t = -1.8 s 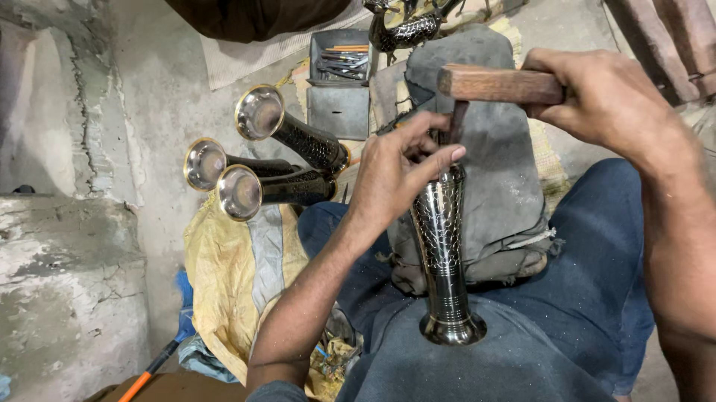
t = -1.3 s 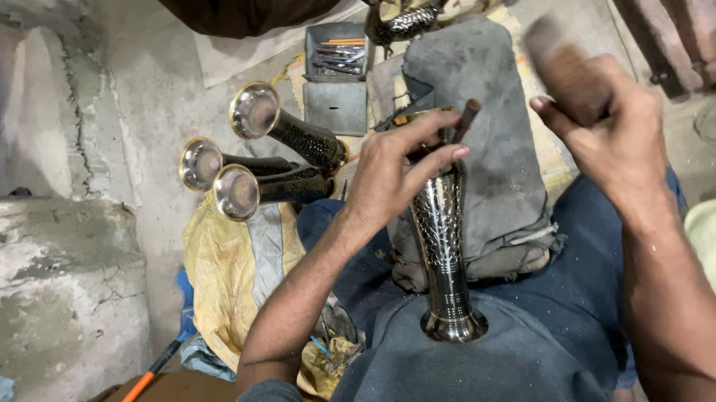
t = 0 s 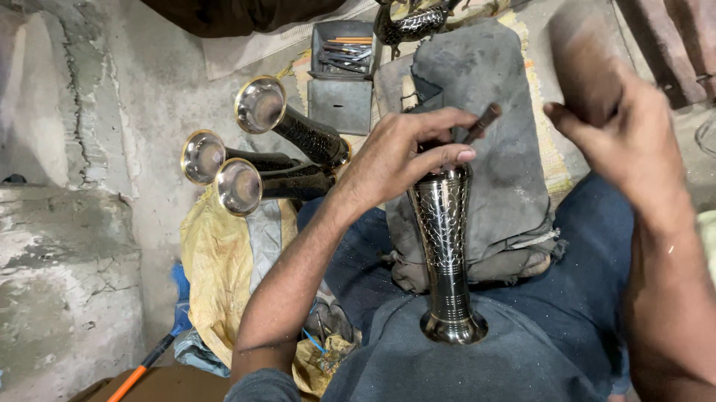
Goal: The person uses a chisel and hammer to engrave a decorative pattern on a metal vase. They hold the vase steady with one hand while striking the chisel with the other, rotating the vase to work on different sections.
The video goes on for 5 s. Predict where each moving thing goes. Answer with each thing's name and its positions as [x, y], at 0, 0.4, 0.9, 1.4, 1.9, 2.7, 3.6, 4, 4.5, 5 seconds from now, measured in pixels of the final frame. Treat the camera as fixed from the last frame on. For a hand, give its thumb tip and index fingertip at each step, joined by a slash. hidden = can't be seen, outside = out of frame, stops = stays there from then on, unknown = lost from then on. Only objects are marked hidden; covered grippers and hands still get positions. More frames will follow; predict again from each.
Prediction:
wooden block mallet: [591, 76] [530, 58] [534, 91] [565, 115] [553, 120] [507, 88] [542, 105] [532, 103] [516, 132] [442, 113]
small metal chisel: [474, 132] [449, 124] [456, 135] [452, 130] [470, 147] [439, 137] [451, 145] [450, 144] [405, 130] [359, 116]
left hand: [468, 157]/[473, 120] [453, 147]/[447, 115] [456, 157]/[454, 121] [450, 157]/[458, 123] [461, 165]/[472, 132] [440, 153]/[434, 118] [441, 169]/[450, 137] [444, 167]/[447, 139] [445, 179]/[453, 152] [376, 127]/[371, 103]
right hand: [555, 119]/[579, 104] [525, 99]/[529, 55] [548, 110]/[565, 79] [545, 127]/[573, 112] [554, 108]/[578, 90] [525, 104]/[537, 67] [537, 110]/[563, 80] [554, 121]/[570, 95] [539, 124]/[549, 101] [443, 145]/[461, 87]

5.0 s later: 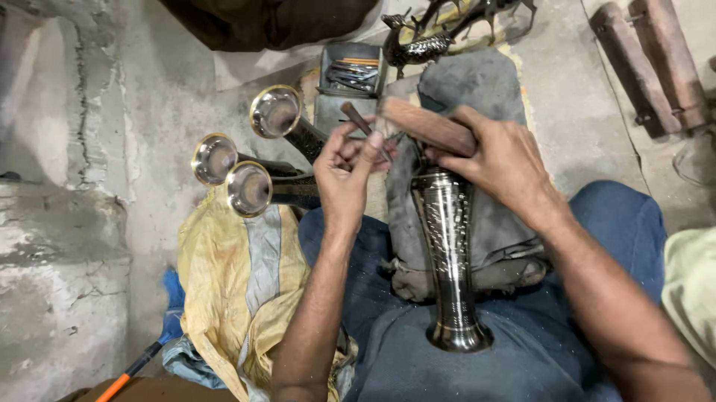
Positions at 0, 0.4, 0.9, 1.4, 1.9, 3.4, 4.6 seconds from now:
wooden block mallet: [442, 132] [482, 111] [596, 111] [574, 95] [529, 118] [522, 107] [570, 146]
small metal chisel: [366, 130] [469, 142] [476, 146] [469, 146] [458, 147] [453, 143] [472, 167]
left hand: [381, 140]/[377, 119] [470, 161]/[462, 127] [473, 171]/[472, 138] [466, 174]/[467, 140] [462, 167]/[454, 135] [452, 168]/[447, 135] [459, 190]/[473, 160]
right hand: [442, 162]/[460, 109] [473, 154]/[484, 116] [546, 141]/[569, 130] [544, 145]/[564, 129] [534, 137]/[543, 110] [532, 132]/[550, 109] [554, 151]/[575, 140]

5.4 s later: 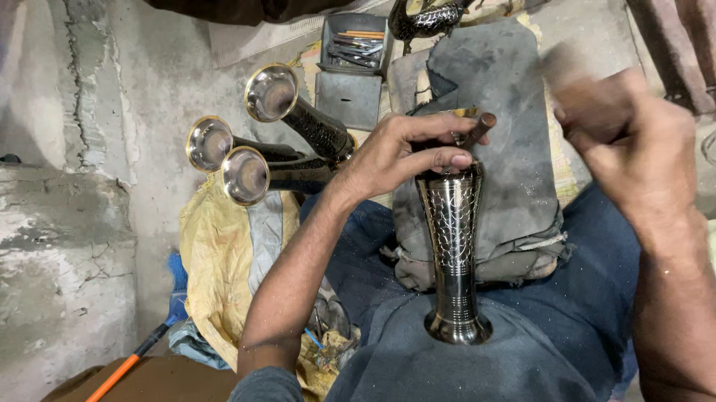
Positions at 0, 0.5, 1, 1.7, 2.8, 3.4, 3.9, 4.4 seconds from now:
wooden block mallet: [593, 103] [543, 64] [531, 92] [518, 41] [683, 173] hidden hidden hidden
small metal chisel: [471, 137] [447, 127] [454, 137] [444, 131] [385, 153] [374, 186] [379, 184] [385, 187]
left hand: [460, 163]/[473, 128] [446, 150]/[451, 116] [455, 151]/[460, 117] [446, 153]/[440, 121] [404, 153]/[403, 127] [380, 191]/[377, 176] [385, 188]/[383, 173] [392, 191]/[389, 175]
right hand: [565, 128]/[602, 109] [540, 88]/[573, 66] [548, 113]/[561, 82] [534, 89]/[537, 44] [626, 194]/[664, 180] [622, 337]/[654, 360] [618, 340]/[651, 354] [627, 335]/[659, 341]

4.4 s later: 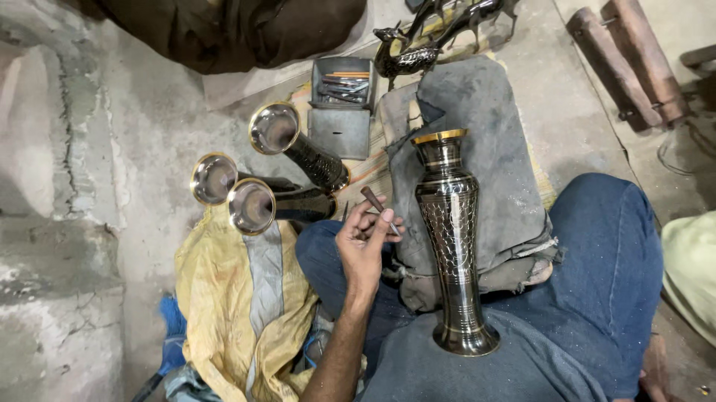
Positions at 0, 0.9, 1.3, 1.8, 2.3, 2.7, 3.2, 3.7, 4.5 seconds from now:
wooden block mallet: hidden [636, 366] [673, 347] [470, 176] [480, 164] [531, 141] [544, 141] [569, 127] [523, 111]
small metal chisel: [379, 210] [381, 207] [383, 210] [386, 189] [443, 150] [465, 148] [469, 147] [476, 149] [451, 146]
left hand: [387, 213]/[382, 199] [390, 213]/[385, 196] [390, 213]/[386, 197] [394, 195]/[389, 175] [452, 165]/[445, 139] [469, 169]/[463, 139] [472, 165]/[471, 136] [472, 173]/[478, 144] [458, 161]/[452, 132]
right hand: [622, 336]/[652, 339] [618, 354]/[643, 344] [644, 339]/[660, 316] [452, 222]/[494, 139] [463, 208]/[485, 134] [532, 179]/[538, 128] [539, 161]/[551, 129] [537, 151]/[564, 145] [546, 132]/[550, 115]

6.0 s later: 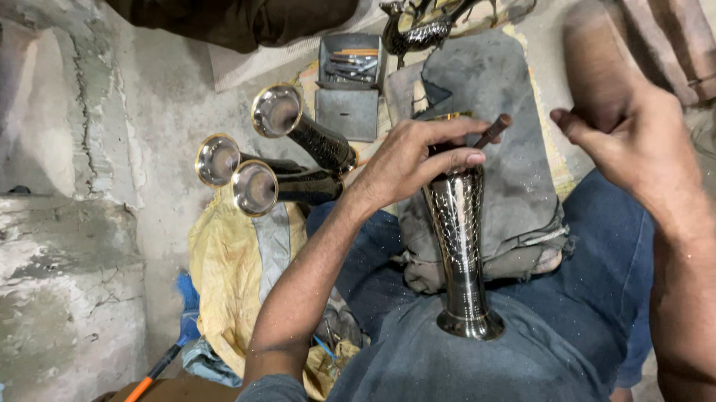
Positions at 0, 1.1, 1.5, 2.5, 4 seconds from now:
wooden block mallet: [599, 78] [539, 98] [580, 106] [504, 69] [494, 139]
small metal chisel: [486, 138] [459, 140] [463, 129] [441, 135] [455, 116]
left hand: [476, 161]/[482, 129] [462, 160]/[457, 126] [459, 152]/[469, 119] [445, 151]/[439, 122] [465, 138]/[458, 110]
right hand: [557, 118]/[586, 83] [562, 108]/[577, 82] [564, 128]/[576, 84] [525, 83]/[522, 50] [477, 183]/[478, 105]

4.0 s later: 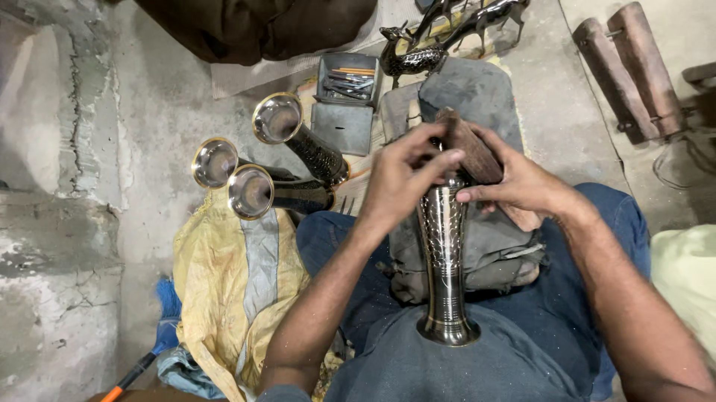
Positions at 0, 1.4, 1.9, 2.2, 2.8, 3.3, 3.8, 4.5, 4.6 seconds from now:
wooden block mallet: [479, 160] [512, 102] [537, 128] [537, 148] [573, 111] [514, 123] [498, 88] [527, 139] [533, 143]
small metal chisel: [444, 136] [443, 146] [462, 154] [467, 157] [465, 147] [444, 149] [429, 152] [450, 163] [440, 151]
left hand: [453, 157]/[447, 131] [447, 161]/[440, 136] [459, 172]/[458, 138] [460, 172]/[465, 143] [459, 166]/[469, 148] [444, 165]/[444, 136] [433, 164]/[427, 138] [442, 184]/[448, 155] [437, 171]/[443, 143]
right hand: [462, 200]/[465, 128] [515, 137]/[525, 109] [545, 148]/[558, 115] [546, 162]/[562, 146] [538, 143]/[566, 108] [527, 143]/[533, 110] [511, 117]/[511, 74] [531, 152]/[550, 129] [533, 157]/[550, 133]

